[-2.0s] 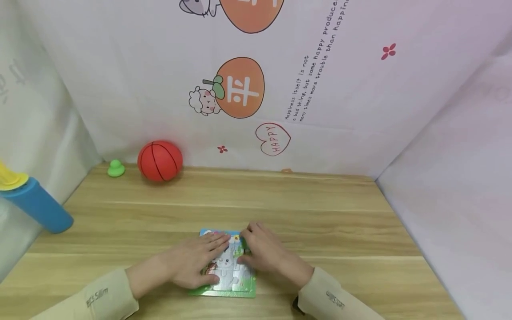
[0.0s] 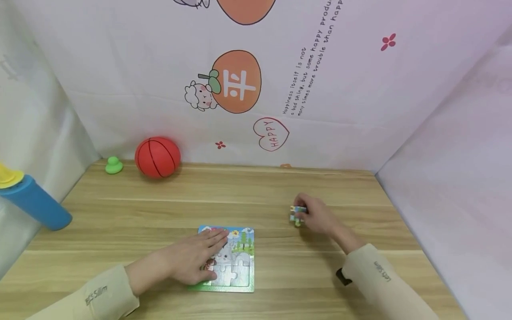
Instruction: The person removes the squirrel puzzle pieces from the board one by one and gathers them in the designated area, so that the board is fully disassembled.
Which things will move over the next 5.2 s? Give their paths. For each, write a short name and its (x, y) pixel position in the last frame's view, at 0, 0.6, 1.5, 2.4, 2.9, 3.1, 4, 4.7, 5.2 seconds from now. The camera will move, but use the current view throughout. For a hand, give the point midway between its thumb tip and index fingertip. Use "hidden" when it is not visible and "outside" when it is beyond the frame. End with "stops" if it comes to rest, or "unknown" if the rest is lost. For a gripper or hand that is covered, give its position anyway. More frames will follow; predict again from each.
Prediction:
puzzle piece with blue sky: (229, 238) (229, 238) (229, 238) (229, 238) (220, 236) (222, 234) (281, 212) stops
right hand: (298, 211) (308, 209) (230, 235) (226, 240) (227, 234) (227, 236) (288, 208) (289, 209) (270, 202)

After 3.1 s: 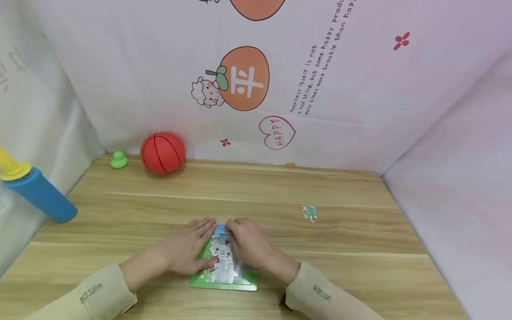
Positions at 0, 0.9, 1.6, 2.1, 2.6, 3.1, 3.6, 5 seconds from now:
puzzle piece with blue sky: (226, 233) (286, 211) stops
puzzle piece with green treetop: hidden hidden hidden hidden (208, 236) (208, 236) (209, 235) (264, 210)
left hand: (221, 244) (221, 243) (222, 243) (222, 241) (211, 240) stops
right hand: (232, 235) (293, 208) (293, 209) (275, 201) (220, 241) (218, 246) (216, 242) (268, 205)

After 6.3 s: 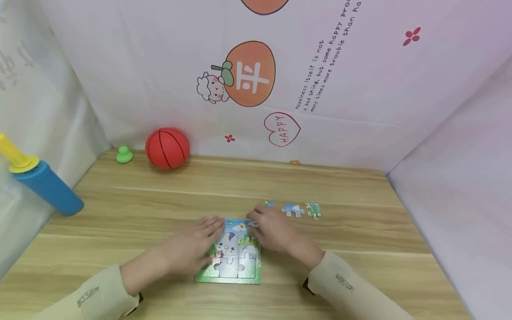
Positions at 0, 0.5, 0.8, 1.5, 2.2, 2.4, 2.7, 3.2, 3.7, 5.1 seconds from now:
puzzle piece with squirrel tail: (248, 250) (248, 250) (248, 250) (244, 250) (240, 249) (240, 249) (240, 249) (247, 246) (292, 231) (315, 231)
left hand: (225, 243) (230, 261) stops
right hand: (252, 225) (246, 256) (245, 254) (244, 252) (247, 249) (247, 249) (248, 249) (254, 246) (298, 229) (320, 227)

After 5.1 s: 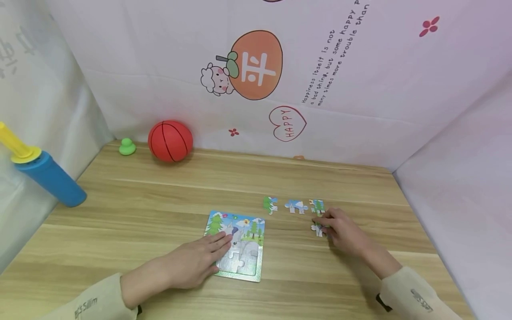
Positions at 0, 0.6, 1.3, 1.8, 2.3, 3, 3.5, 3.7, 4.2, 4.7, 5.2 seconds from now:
puzzle piece with squirrel face: (235, 244) (235, 244) (235, 244) (235, 244) (235, 244) (230, 241) (234, 240) (256, 226) (299, 228) stops
right hand: (324, 225) (306, 218) (233, 246) (235, 246) (235, 245) (233, 241) (237, 240) (256, 225) (302, 221) (303, 224) (302, 225)

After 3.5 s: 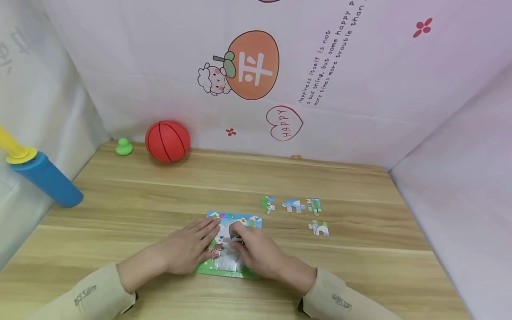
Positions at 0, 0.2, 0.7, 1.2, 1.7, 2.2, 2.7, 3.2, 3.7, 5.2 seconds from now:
puzzle piece with squirrel face: (232, 239) (253, 224) (296, 227) stops
puzzle piece with acorn: (212, 241) (212, 241) (212, 241) (212, 241) (212, 241) (212, 241) (212, 241) (212, 241) (212, 241) (263, 220)
right hand: (235, 239) (253, 224) (300, 219) (300, 223) (299, 224) (298, 223) (253, 226) (217, 244) (219, 254) (272, 221)

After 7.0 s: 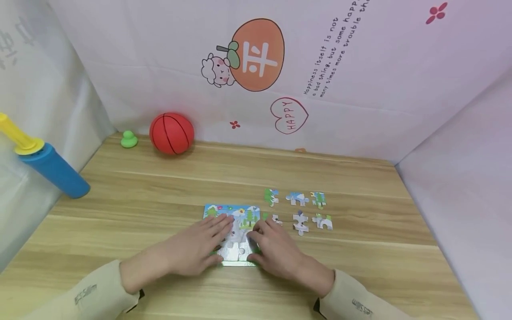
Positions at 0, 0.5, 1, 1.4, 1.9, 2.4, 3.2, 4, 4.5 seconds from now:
gray and green corner puzzle piece: (246, 251) (246, 251) (246, 251) (248, 249) (247, 251) (293, 234) (327, 248) (326, 252) hidden
left hand: (232, 240) (228, 228) unknown
right hand: (252, 247) (251, 249) (251, 247) (252, 249) (252, 253) (297, 233) (332, 242) (329, 244) (282, 231)

